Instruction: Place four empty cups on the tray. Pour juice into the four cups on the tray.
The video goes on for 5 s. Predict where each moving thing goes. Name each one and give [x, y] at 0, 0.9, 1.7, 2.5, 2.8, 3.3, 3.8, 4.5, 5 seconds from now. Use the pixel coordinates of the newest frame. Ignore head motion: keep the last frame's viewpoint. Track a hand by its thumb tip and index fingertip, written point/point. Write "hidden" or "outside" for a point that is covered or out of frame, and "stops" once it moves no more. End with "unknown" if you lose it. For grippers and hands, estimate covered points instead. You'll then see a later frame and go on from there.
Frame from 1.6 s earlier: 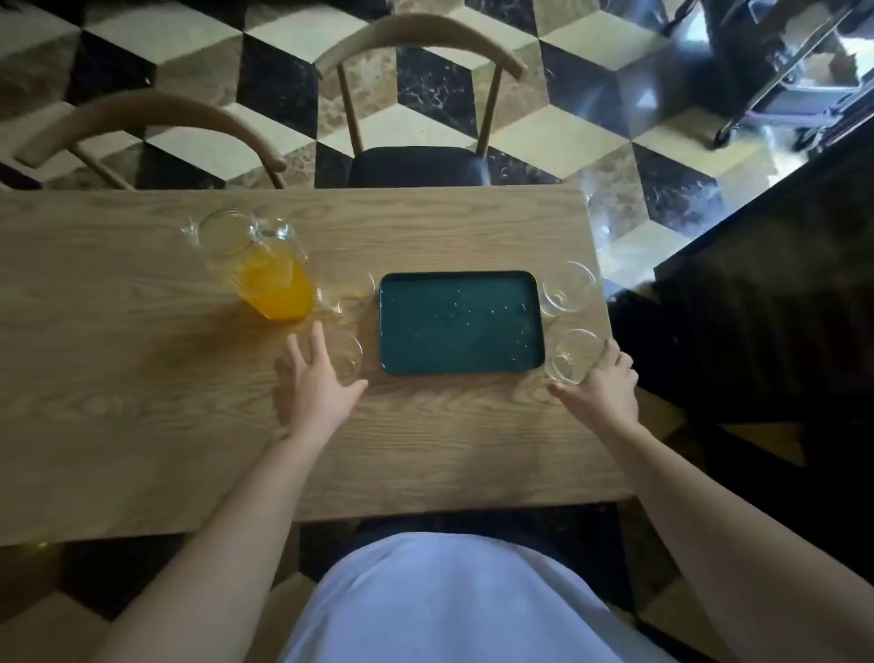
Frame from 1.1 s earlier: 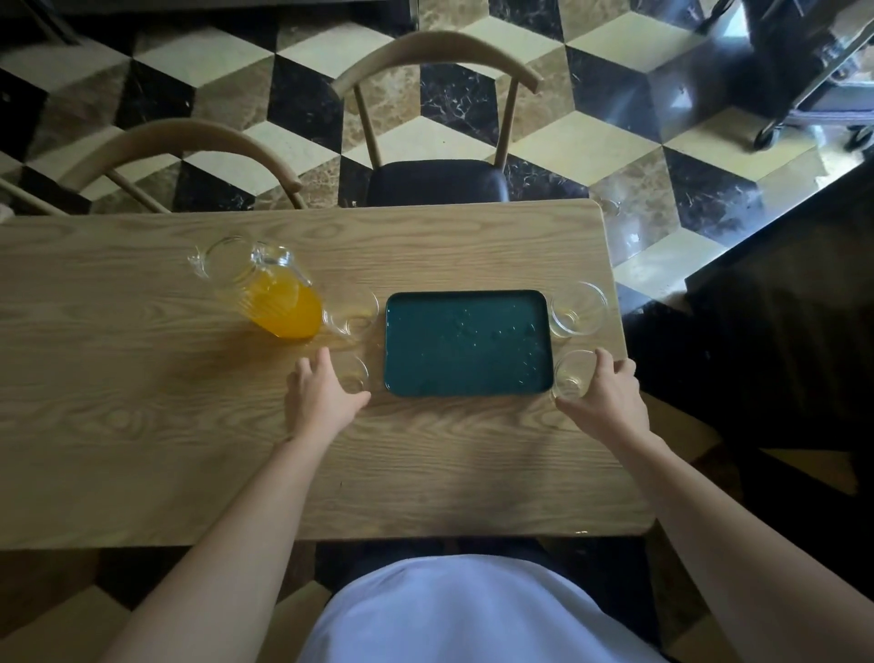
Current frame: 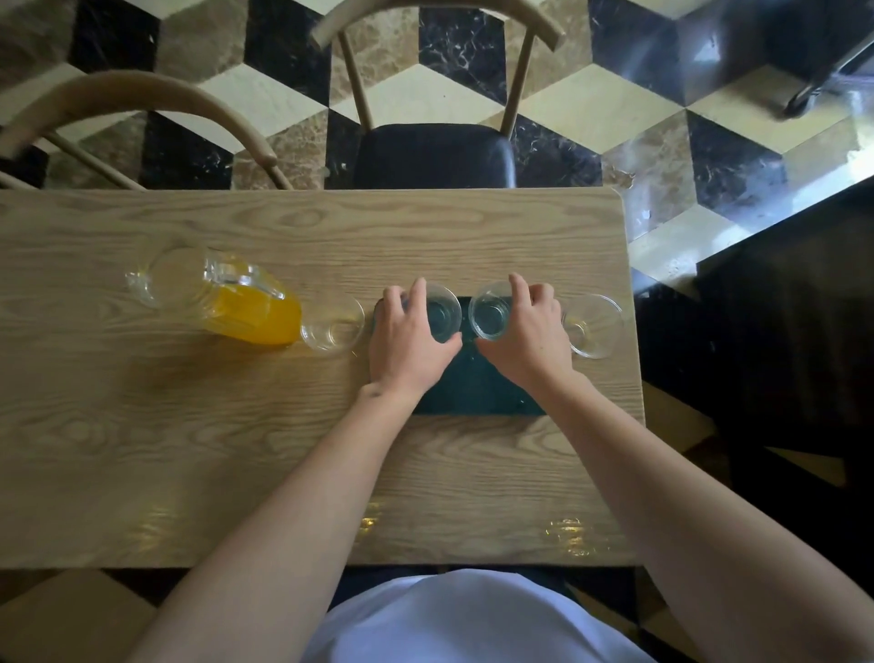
clear plastic cup: [333, 324] [333, 324] [349, 323] [447, 385] [442, 386] [432, 390] stops
clear plastic cup: [590, 325] [590, 325] [600, 327] [502, 378] [504, 385] stops
ribbed glass pitcher: [227, 298] [227, 298] [227, 298] [227, 298] [227, 298] [227, 298] [227, 298] [218, 318] [287, 325]
left hand: [458, 336]/[420, 284] [358, 345]/[285, 342] [376, 333]/[314, 290] [474, 415]/[422, 346] [467, 414]/[418, 348] [422, 389]/[366, 347] [138, 322]/[179, 308] [123, 305]/[190, 303] [90, 247]/[275, 303]
right hand: [481, 340]/[514, 277] [556, 351]/[636, 309] [574, 348]/[628, 315] [481, 415]/[525, 345] [487, 419]/[530, 350] [485, 409]/[539, 333] [264, 296]/[270, 257] [182, 304]/[184, 293] [242, 349]/[268, 328]

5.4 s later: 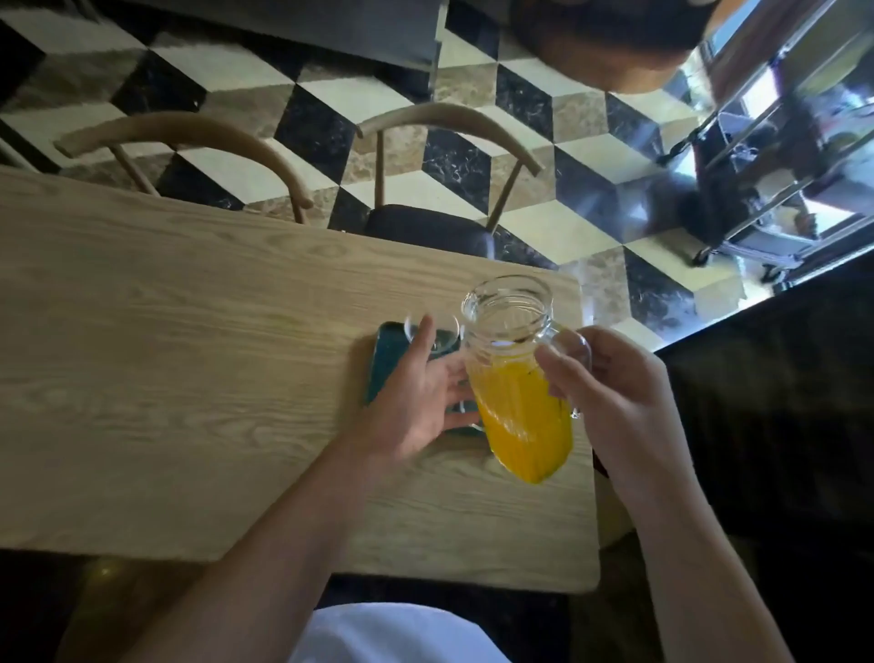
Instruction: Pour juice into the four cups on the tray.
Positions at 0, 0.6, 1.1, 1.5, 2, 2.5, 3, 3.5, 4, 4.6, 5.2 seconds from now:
ribbed glass pitcher: [518, 380] [551, 471] [552, 501] [547, 499] [549, 503] [552, 504] [555, 500] [552, 492] [544, 470] [561, 377] [571, 369]
left hand: [431, 315]/[502, 352] [489, 420]/[537, 441] [483, 467]/[526, 474] [487, 470]/[524, 474] [486, 475]/[526, 479] [486, 479]/[524, 480] [491, 478]/[529, 478] [489, 471]/[526, 469] [480, 443]/[517, 446] [509, 368]/[517, 368] [500, 350]/[525, 358]
right hand: [541, 350]/[545, 368] [585, 428]/[583, 446] [554, 429]/[562, 452] [538, 416]/[547, 439] [528, 414]/[542, 433] [527, 411]/[540, 428] [527, 407]/[543, 424] [525, 400]/[540, 416] [539, 386]/[550, 409] [587, 351]/[598, 364] [554, 315]/[569, 326]

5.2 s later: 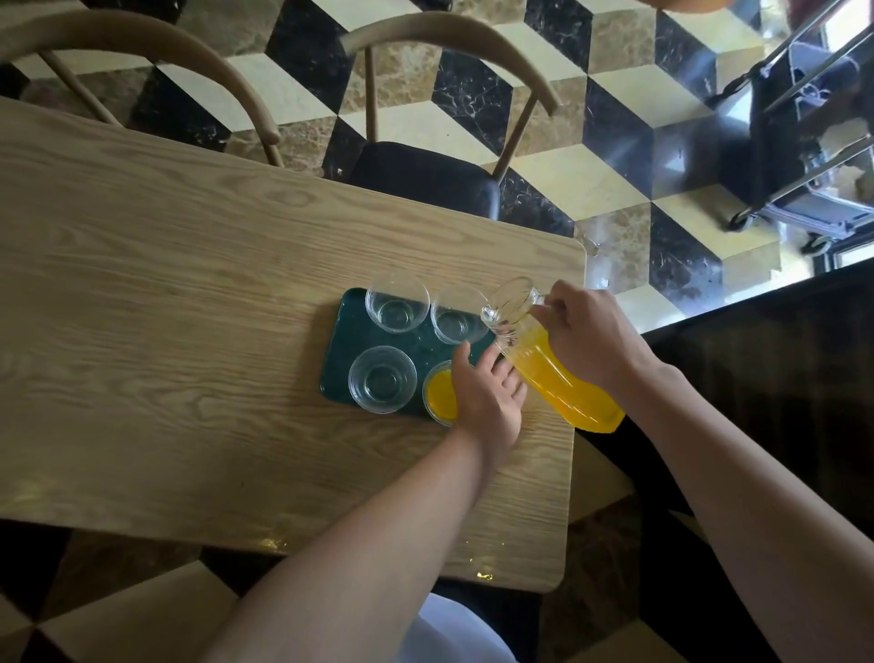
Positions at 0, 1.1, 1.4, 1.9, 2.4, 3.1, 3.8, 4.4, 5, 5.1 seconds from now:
ribbed glass pitcher: [554, 362] [551, 373] [552, 374] [558, 373] [558, 373] [541, 370] [499, 361] [494, 353] stops
left hand: [471, 337]/[504, 344] [475, 366]/[493, 364] [477, 367]/[499, 361] [485, 371]/[510, 357] [484, 373]/[510, 355] [458, 358]/[478, 348] [421, 365]/[438, 349] stops
right hand: [536, 301]/[554, 316] [501, 302]/[524, 315] [499, 302]/[523, 315] [504, 301]/[526, 316] [506, 299]/[524, 312] [524, 287]/[545, 312] [454, 281]/[479, 301] [433, 274]/[457, 284] [435, 278]/[458, 293] [431, 271]/[456, 284]

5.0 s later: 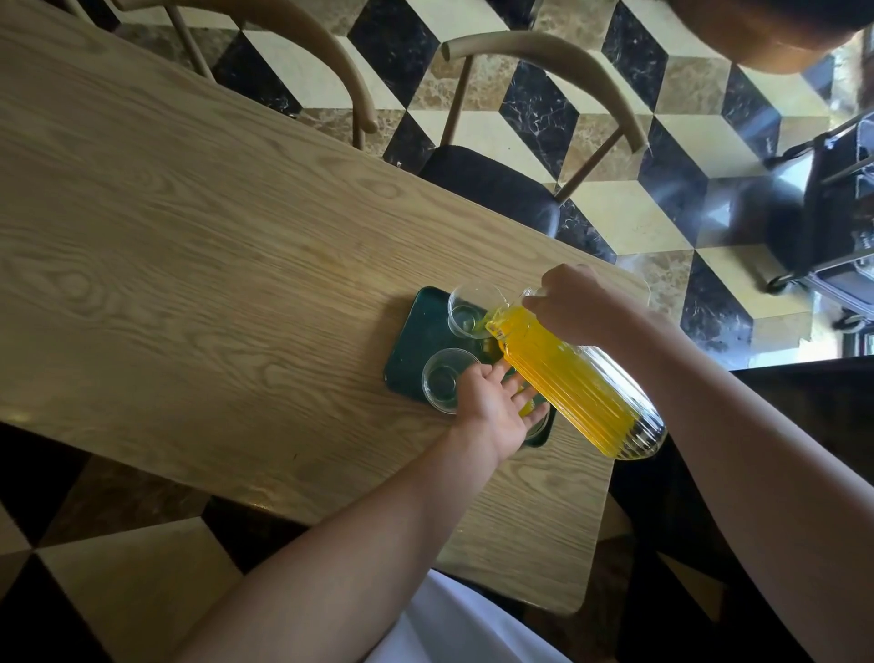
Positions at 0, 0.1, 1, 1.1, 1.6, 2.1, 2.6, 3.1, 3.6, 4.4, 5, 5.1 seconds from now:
ribbed glass pitcher: [576, 379] [577, 377] [573, 372] [570, 372] [566, 380] [561, 396] [537, 462] [517, 506] [517, 510] [523, 493] [527, 480] [527, 478]
left hand: [494, 371]/[507, 365] [495, 371]/[508, 363] [486, 366]/[504, 359] [485, 365]/[501, 358] [482, 367]/[497, 362] [481, 346]/[500, 342] [465, 395]/[497, 395] [454, 447]/[481, 435] [458, 455]/[457, 440] [464, 448]/[486, 436] [461, 433]/[479, 432] [460, 429]/[483, 430]
right hand: [529, 295]/[551, 313] [528, 287]/[550, 304] [520, 277]/[541, 291] [518, 277]/[540, 291] [514, 284]/[535, 294] [556, 291]/[571, 320] [559, 380]/[563, 408] [513, 412]/[516, 435] [512, 423]/[502, 419] [490, 382]/[495, 392] [477, 369]/[479, 378] [476, 367]/[477, 377]

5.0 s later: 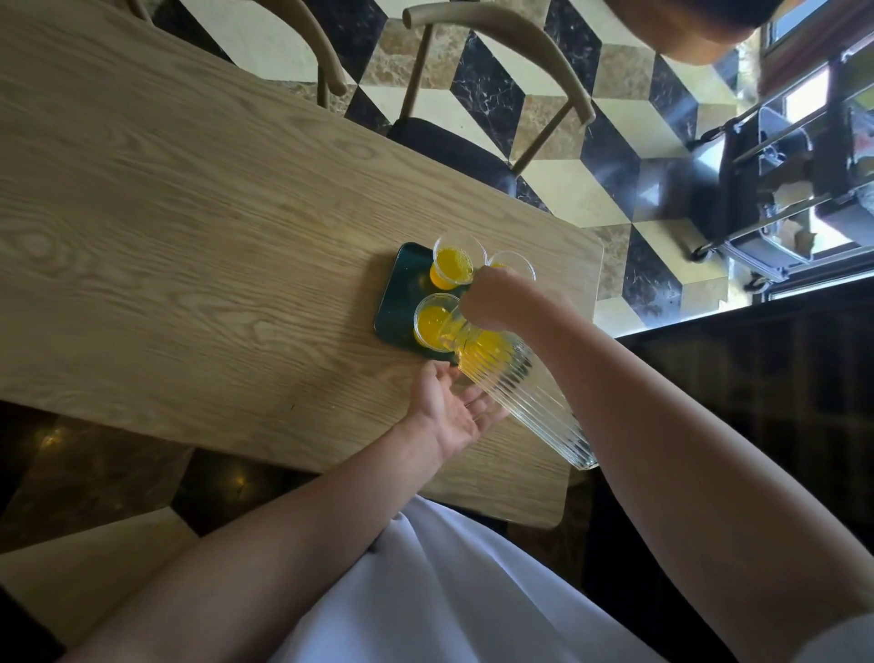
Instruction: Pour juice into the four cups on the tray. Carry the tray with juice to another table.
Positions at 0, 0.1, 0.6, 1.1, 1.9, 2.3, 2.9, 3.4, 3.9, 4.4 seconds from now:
ribbed glass pitcher: [523, 390] [523, 387] [514, 363] [513, 359] [344, 294] [333, 171] [307, 148] [307, 148] [313, 163] [313, 163]
left hand: [456, 366]/[471, 364] [455, 362]/[475, 362] [460, 349]/[498, 356] [467, 349]/[500, 360] [314, 166]/[334, 200] [258, 121]/[305, 143] [243, 102]/[276, 108] [244, 99]/[272, 113] [340, 277]/[347, 265] [375, 322]/[364, 311]
right hand: [471, 302]/[475, 308] [470, 299]/[473, 306] [472, 293]/[472, 302] [474, 291]/[479, 296] [391, 195]/[392, 227] [393, 136]/[383, 175] [356, 113]/[357, 139] [358, 115]/[354, 139] [525, 329]/[531, 318] [516, 404]/[510, 413]

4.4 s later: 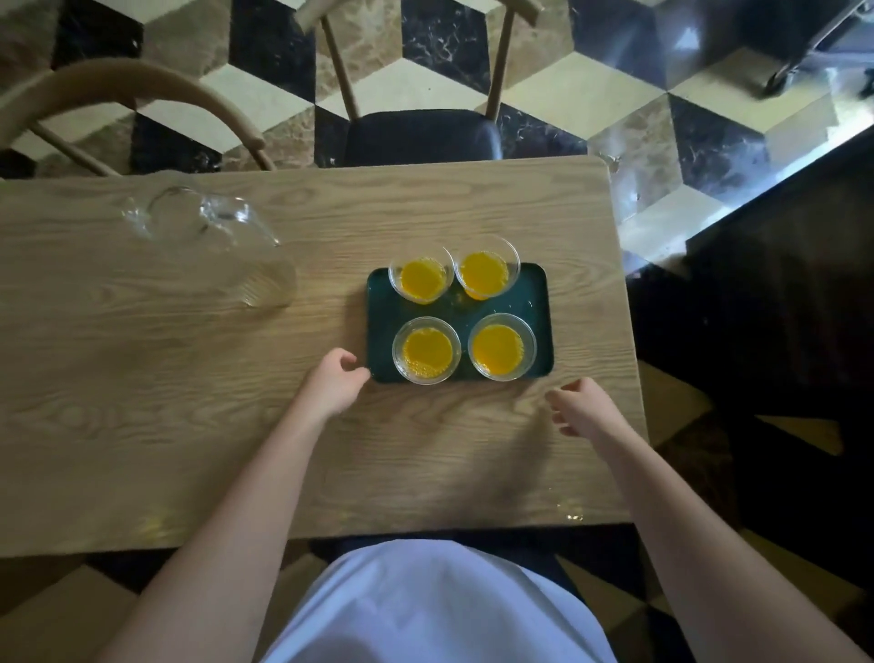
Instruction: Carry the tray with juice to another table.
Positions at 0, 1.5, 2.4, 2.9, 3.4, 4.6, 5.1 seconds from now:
clear plastic cup: [422, 273] [420, 277] [385, 207] [342, 19] outside hidden hidden
clear plastic cup: [486, 269] [485, 273] [482, 199] [503, 9] outside hidden hidden
clear plastic cup: [426, 351] [425, 357] [396, 320] [360, 194] outside hidden hidden
clear plastic cup: [501, 347] [503, 350] [507, 315] [545, 182] outside hidden hidden
dark green tray: [460, 324] [460, 329] [444, 287] [444, 179] outside hidden hidden
left hand: [365, 371]/[356, 360] [370, 345]/[361, 299] [318, 305]/[306, 243] [252, 198]/[249, 112] outside unknown
right hand: [551, 397]/[550, 406] [551, 335]/[550, 288] [565, 289]/[566, 226] [626, 189]/[618, 95] outside unknown

